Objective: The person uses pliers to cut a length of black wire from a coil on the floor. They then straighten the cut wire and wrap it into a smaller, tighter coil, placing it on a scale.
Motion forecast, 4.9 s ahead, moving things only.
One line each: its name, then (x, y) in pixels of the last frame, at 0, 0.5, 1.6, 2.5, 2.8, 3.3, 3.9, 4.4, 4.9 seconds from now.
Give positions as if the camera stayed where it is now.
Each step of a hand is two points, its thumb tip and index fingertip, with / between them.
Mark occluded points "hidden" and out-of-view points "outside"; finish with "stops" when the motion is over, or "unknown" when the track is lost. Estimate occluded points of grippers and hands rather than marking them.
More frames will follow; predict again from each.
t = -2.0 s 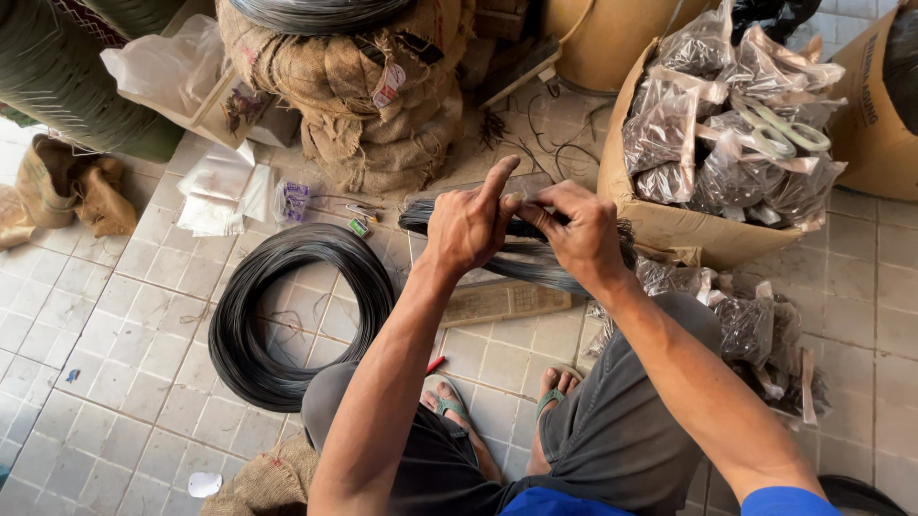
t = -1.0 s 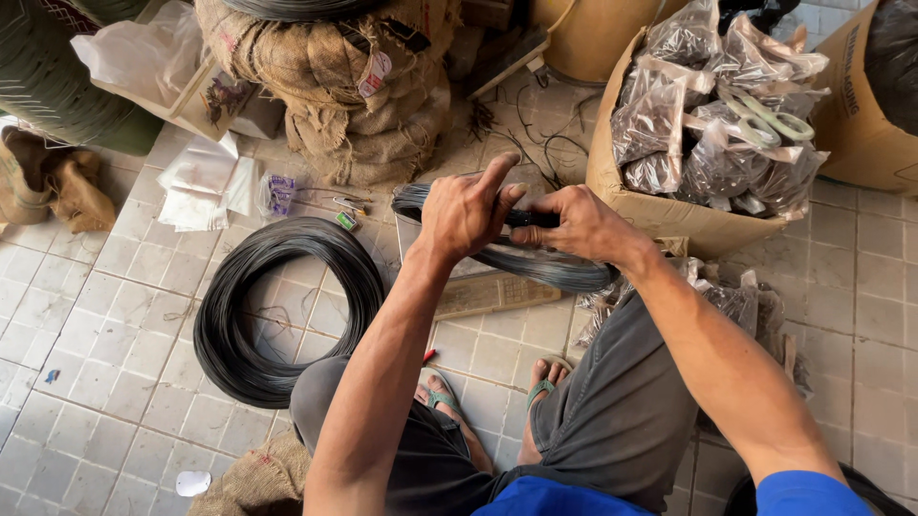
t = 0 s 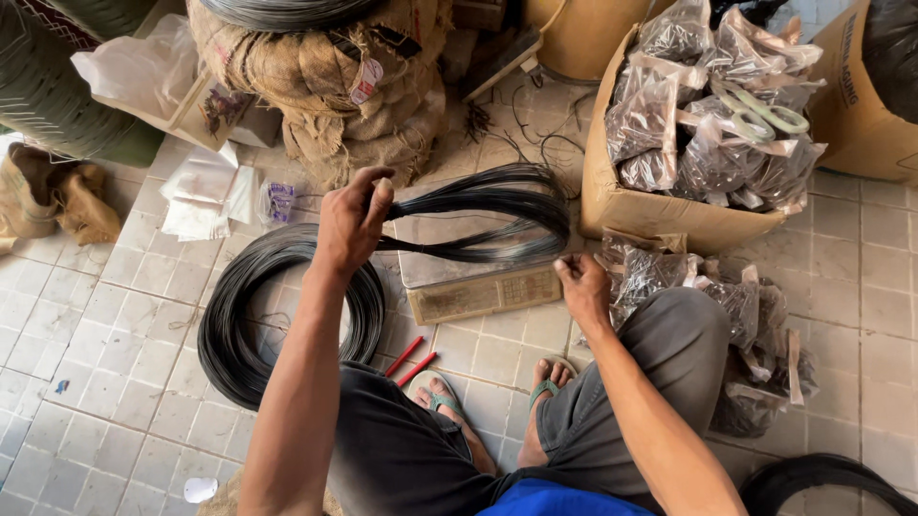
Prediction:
small black wire coil: (470, 215) (429, 251) (513, 228) (496, 232) (494, 225) (490, 239) (505, 235) stops
short black tie wire: (559, 259) (535, 260) (548, 213) (517, 203) (536, 223) (507, 183) (510, 238) (513, 176) (512, 228)
left hand: (390, 183)/(397, 172) (506, 243)/(519, 172) (511, 226)/(489, 212) (518, 238)/(488, 211) (513, 225)/(477, 215) (517, 218)/(510, 184) (527, 199)/(493, 224) (514, 197)/(509, 166) (521, 185)/(485, 218)
right hand: (559, 263)/(563, 260) (529, 263)/(530, 268) (537, 207)/(549, 216) (509, 197)/(516, 199) (539, 228)/(543, 227) (506, 186)/(515, 182) (485, 266)/(500, 253) (509, 181)/(529, 169) (514, 245)/(501, 243)

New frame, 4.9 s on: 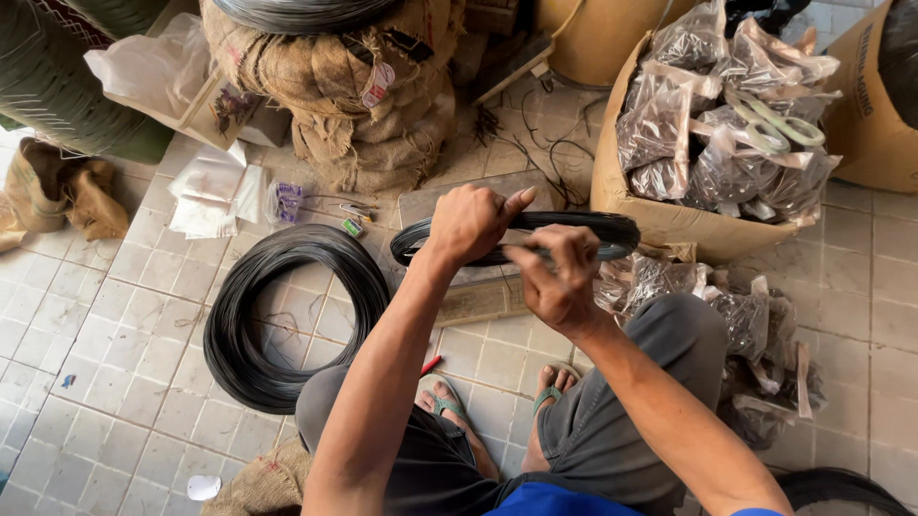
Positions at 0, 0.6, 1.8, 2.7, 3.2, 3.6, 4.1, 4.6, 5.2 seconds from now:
small black wire coil: (515, 238) (521, 240) (515, 240) (506, 246) (470, 187) (490, 203) (517, 208) (482, 236) (483, 218)
short black tie wire: (519, 236) (528, 167) (517, 180) (580, 163) (615, 154) (623, 133) (652, 137) (525, 181) (448, 195)
left hand: (529, 194)/(492, 225) (518, 178)/(516, 147) (518, 185)/(515, 167) (520, 220)/(477, 233) (296, 193)/(344, 235) (324, 204)/(366, 238) (337, 198)/(385, 217) (355, 210)/(374, 236) (365, 200)/(371, 213)
right hand: (521, 254)/(508, 252) (511, 197)/(539, 177) (499, 234)/(517, 218) (537, 270)/(538, 240) (577, 212)/(578, 228) (635, 215)/(635, 260) (656, 254)/(679, 292) (580, 246)/(592, 240) (591, 194)/(606, 233)

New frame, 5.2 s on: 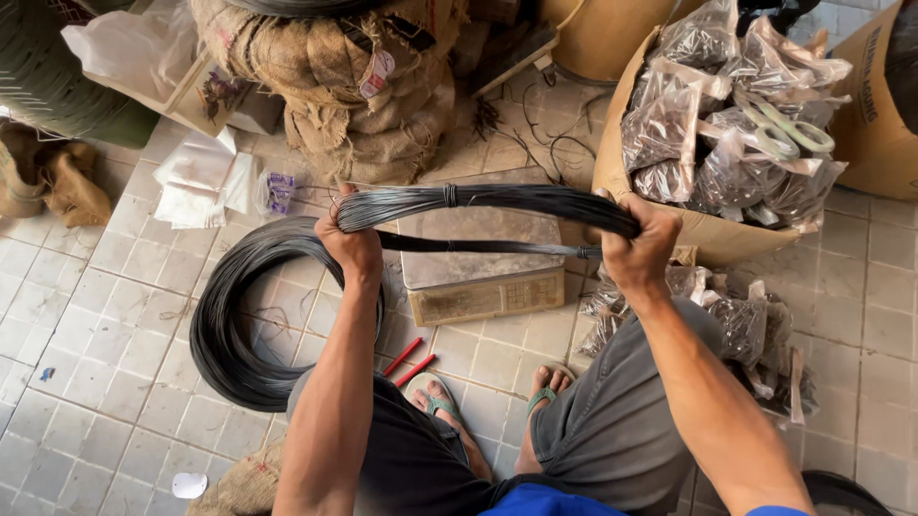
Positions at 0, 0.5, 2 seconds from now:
small black wire coil: (485, 219) (475, 204) (442, 190)
short black tie wire: (449, 195) (419, 189) hidden
left hand: (362, 198)/(368, 211) (426, 208)/(333, 146) (457, 199)/(437, 180)
right hand: (598, 198)/(612, 239) (549, 167)/(571, 193) (559, 154)/(562, 150)

